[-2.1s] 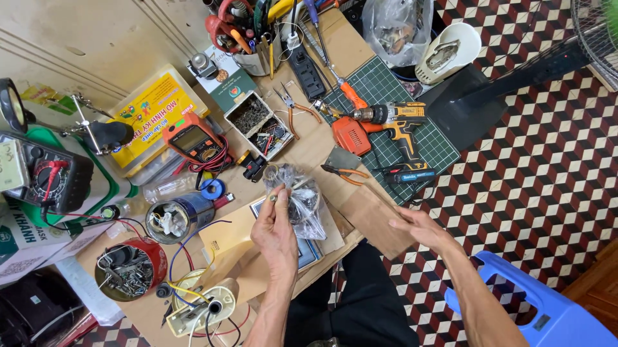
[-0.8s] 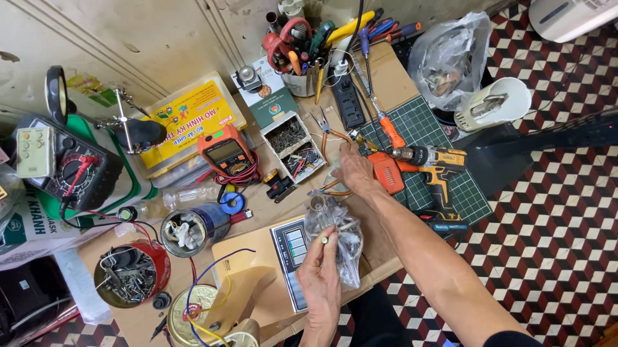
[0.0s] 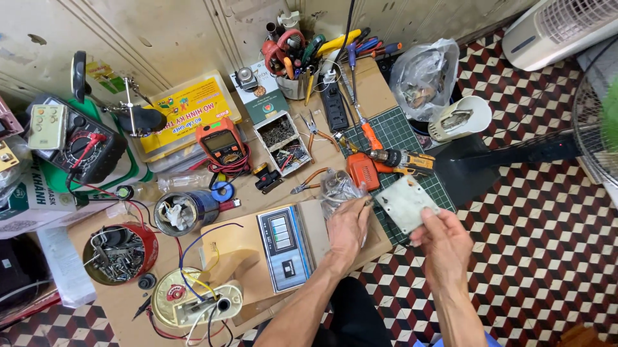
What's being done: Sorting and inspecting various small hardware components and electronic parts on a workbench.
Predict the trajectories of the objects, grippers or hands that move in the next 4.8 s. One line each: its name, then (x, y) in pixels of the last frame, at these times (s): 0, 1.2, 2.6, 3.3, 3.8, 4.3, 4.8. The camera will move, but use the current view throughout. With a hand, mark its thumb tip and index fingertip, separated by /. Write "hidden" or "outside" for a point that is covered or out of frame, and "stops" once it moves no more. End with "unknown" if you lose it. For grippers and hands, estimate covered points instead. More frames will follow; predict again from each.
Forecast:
clear plastic bag of metal parts: (340, 191) (332, 210) stops
square grey metal plate: (408, 203) (267, 345) (166, 335) stops
left hand: (366, 205)/(366, 198) outside (114, 331)/(121, 321) (99, 296)/(95, 288) (111, 285)/(114, 277) (162, 281)/(163, 267) (160, 284)/(155, 262)
right hand: (425, 212)/(420, 213) outside outside/(215, 336) (195, 338)/(197, 333) (176, 345)/(182, 335) (190, 332)/(195, 324) (203, 323)/(205, 316)

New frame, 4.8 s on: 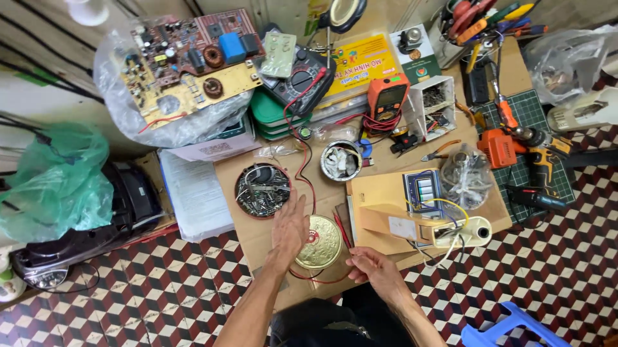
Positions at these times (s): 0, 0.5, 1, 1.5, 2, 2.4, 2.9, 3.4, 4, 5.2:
orange multimeter with leads: (387, 99) (387, 99) (387, 99) (387, 99) (392, 94) (413, 74) (389, 42) (379, 47) stops
left hand: (307, 217)/(303, 196) (346, 183)/(344, 170) (340, 193)/(337, 187) (346, 195)/(341, 180) (347, 201)/(324, 180) (343, 195)/(314, 178) (329, 214)/(303, 204) (269, 269)/(264, 259) (333, 202)/(330, 181) (321, 194)/(313, 175)
right hand: (359, 257)/(352, 253) (413, 256)/(402, 254) (448, 226)/(436, 219) (457, 151)/(448, 146) (406, 93)/(401, 59) (430, 54)/(427, 35) (415, 16)/(413, 16) (437, 89)/(446, 70) (442, 250)/(440, 235) (410, 242)/(404, 228)

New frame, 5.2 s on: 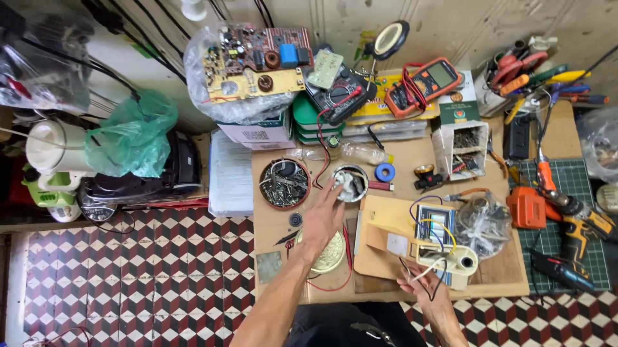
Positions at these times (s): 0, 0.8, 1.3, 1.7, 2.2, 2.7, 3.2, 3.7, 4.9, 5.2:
left hand: (337, 205)/(334, 186) (260, 201)/(260, 197) (277, 205)/(280, 202) (351, 307)/(351, 315) outside outside outside outside outside outside
right hand: (411, 278)/(410, 264) (368, 309)/(368, 304) (357, 318)/(358, 307) outside outside unknown

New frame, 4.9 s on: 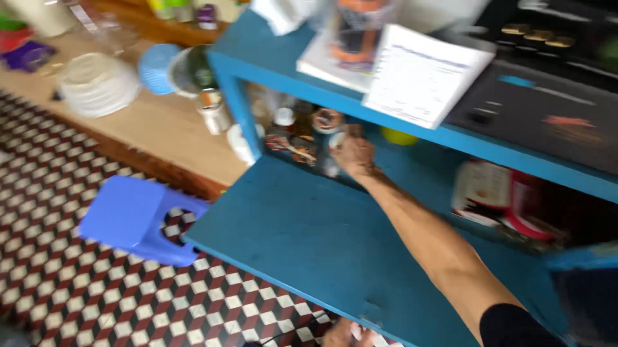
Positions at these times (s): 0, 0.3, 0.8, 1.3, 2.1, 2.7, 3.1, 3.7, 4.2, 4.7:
blue drop-down cabinet door: (367, 255) (372, 259) (419, 165) (417, 196) hidden hidden hidden hidden hidden hidden
white flip-top bottle with red label: (338, 147) (407, 285) (441, 237) (343, 318) hidden hidden hidden hidden hidden hidden
left hand: (356, 343)/(351, 320) (367, 311)/(367, 295) (419, 134)/(411, 144) (313, 243)/(343, 227) outside unknown
right hand: (332, 148)/(343, 122) (357, 252)/(364, 215) (437, 238)/(450, 214) (367, 293)/(357, 254) outside unknown

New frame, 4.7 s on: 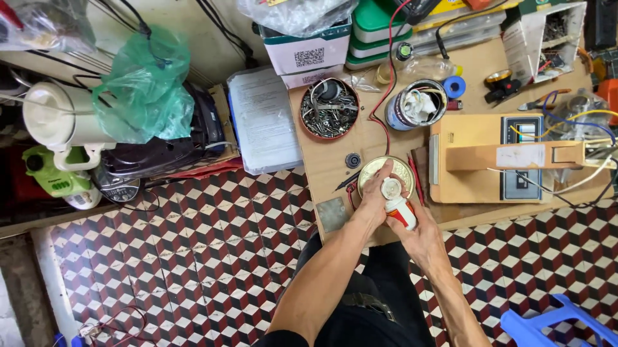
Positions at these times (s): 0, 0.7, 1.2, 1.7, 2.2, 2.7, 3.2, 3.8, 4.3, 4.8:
white flip-top bottle with red label: (401, 213) (393, 205) (415, 206) (425, 207) (430, 206) (432, 204) (426, 190) (422, 179) (423, 183) hidden
handful of small bearings and washers: hidden hidden (391, 179) (398, 177) (399, 179) (397, 176) (391, 174) (390, 172) (393, 170) (405, 180)
left hand: (389, 160)/(396, 179) (375, 152)/(384, 168) (386, 152)/(412, 150) (395, 149)/(423, 140) (397, 154)/(426, 143) (393, 152)/(421, 140) (388, 148)/(413, 136) (385, 148)/(411, 136) (390, 145)/(416, 131) (402, 152)/(430, 140)
right hand: (388, 221)/(404, 197) (382, 216)/(401, 190) (405, 223)/(424, 191) (413, 225)/(433, 187) (414, 222)/(435, 191) (412, 216)/(434, 189) (394, 186)/(410, 175) (404, 186)/(419, 166) (438, 196)/(442, 183) (432, 177)/(435, 169)

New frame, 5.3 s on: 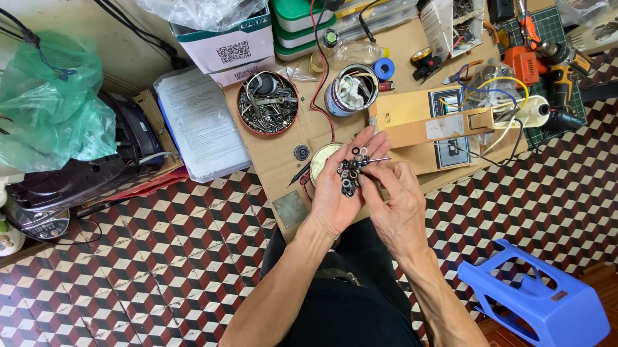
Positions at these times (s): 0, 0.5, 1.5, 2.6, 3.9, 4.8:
left hand: (343, 146)/(371, 129) (351, 149)/(381, 135) (349, 149)/(378, 136) (354, 151)/(383, 138) (350, 152)/(378, 140) (343, 146)/(369, 128)
right hand: (362, 181)/(364, 167) (363, 182)/(364, 170) (374, 181)/(370, 168) (381, 179)/(390, 157) (402, 174)/(394, 163) (390, 191)/(382, 188)

